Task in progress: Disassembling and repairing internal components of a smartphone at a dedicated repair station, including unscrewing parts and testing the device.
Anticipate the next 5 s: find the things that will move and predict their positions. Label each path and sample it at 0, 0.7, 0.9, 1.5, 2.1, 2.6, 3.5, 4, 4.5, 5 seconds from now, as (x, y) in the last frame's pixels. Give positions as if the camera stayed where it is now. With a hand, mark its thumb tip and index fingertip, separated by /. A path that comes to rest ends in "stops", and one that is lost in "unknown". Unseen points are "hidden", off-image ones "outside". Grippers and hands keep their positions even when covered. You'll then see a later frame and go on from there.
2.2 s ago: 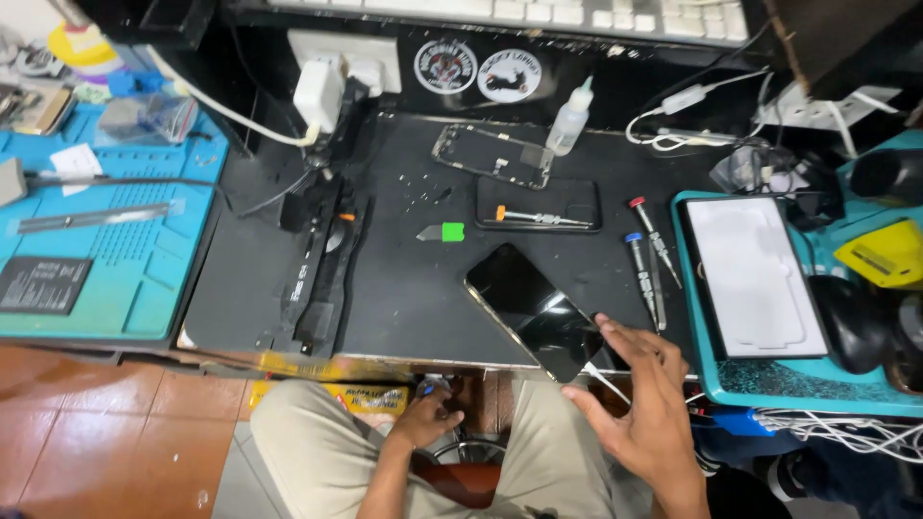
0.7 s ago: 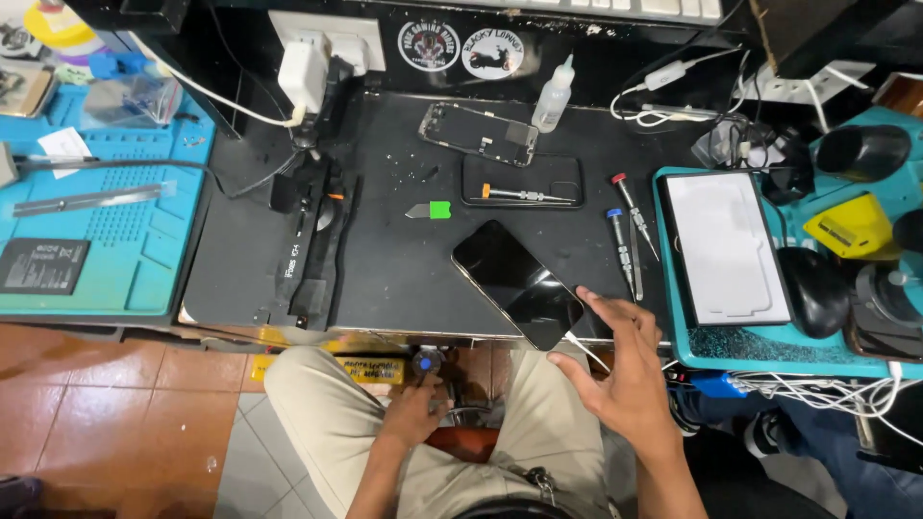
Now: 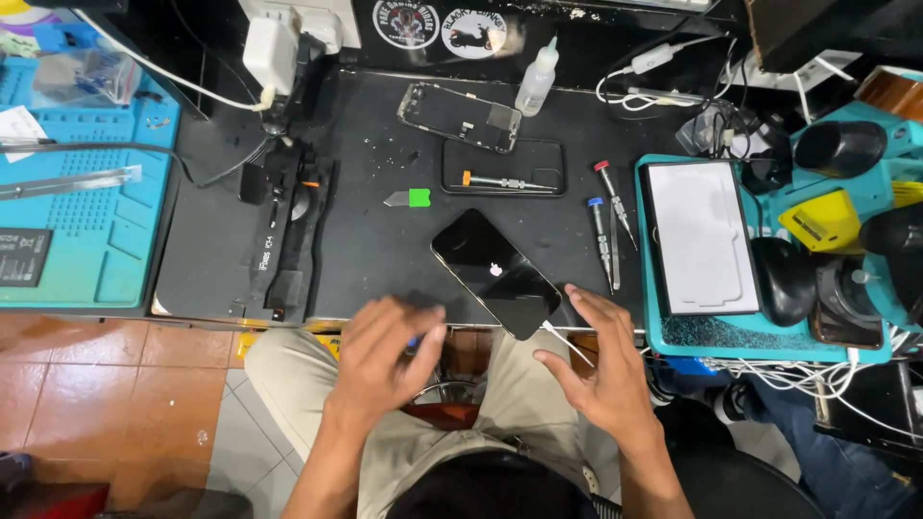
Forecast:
white charging cable: (568, 345) (556, 353) (554, 360) (560, 356) (553, 353) stops
left hand: (444, 324)/(440, 316) (474, 300)/(429, 220) (472, 301)/(425, 217) (473, 288)/(432, 226) (472, 288)/(431, 225) (409, 376)/(403, 365) (371, 468)/(371, 445) (379, 467)/(375, 441) (364, 467)/(372, 445) (372, 478)/(372, 440)
right hand: (538, 354)/(571, 297) (542, 349)/(545, 344) (541, 351)/(542, 349) (550, 350)/(556, 348) (571, 325)/(579, 313) (576, 320)/(583, 310) (562, 285)/(575, 267) (563, 283)/(573, 267) (559, 307)/(579, 267) (621, 330)/(588, 292)

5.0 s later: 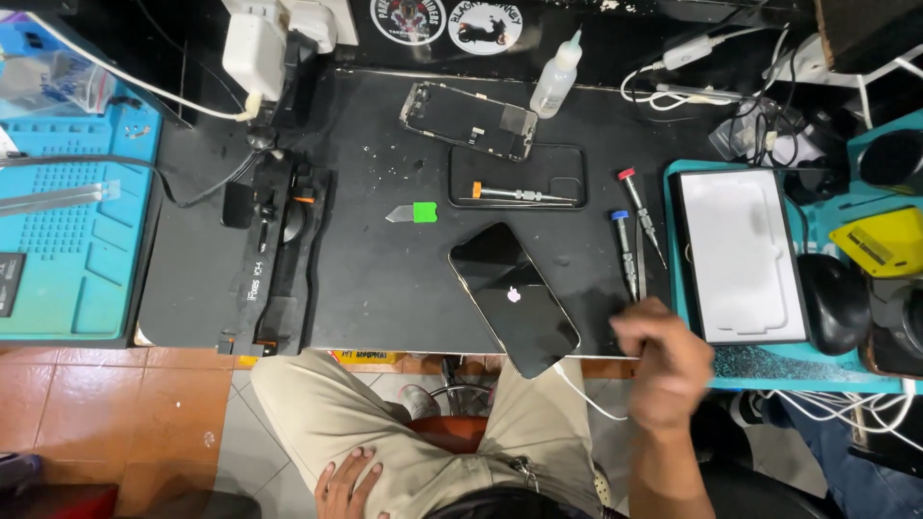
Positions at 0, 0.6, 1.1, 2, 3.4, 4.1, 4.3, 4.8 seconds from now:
left hand: (381, 508)/(380, 466) (367, 489)/(380, 466) (365, 482)/(379, 465) (366, 486)/(380, 464) (368, 489)/(379, 466) (369, 486)/(380, 466) (369, 488)/(381, 465) (372, 494)/(382, 466)
right hand: (659, 371)/(619, 326) (702, 379)/(643, 380) (660, 354)/(636, 364) (609, 349)/(614, 314) (595, 367)/(599, 306) (579, 355)/(588, 309) stops

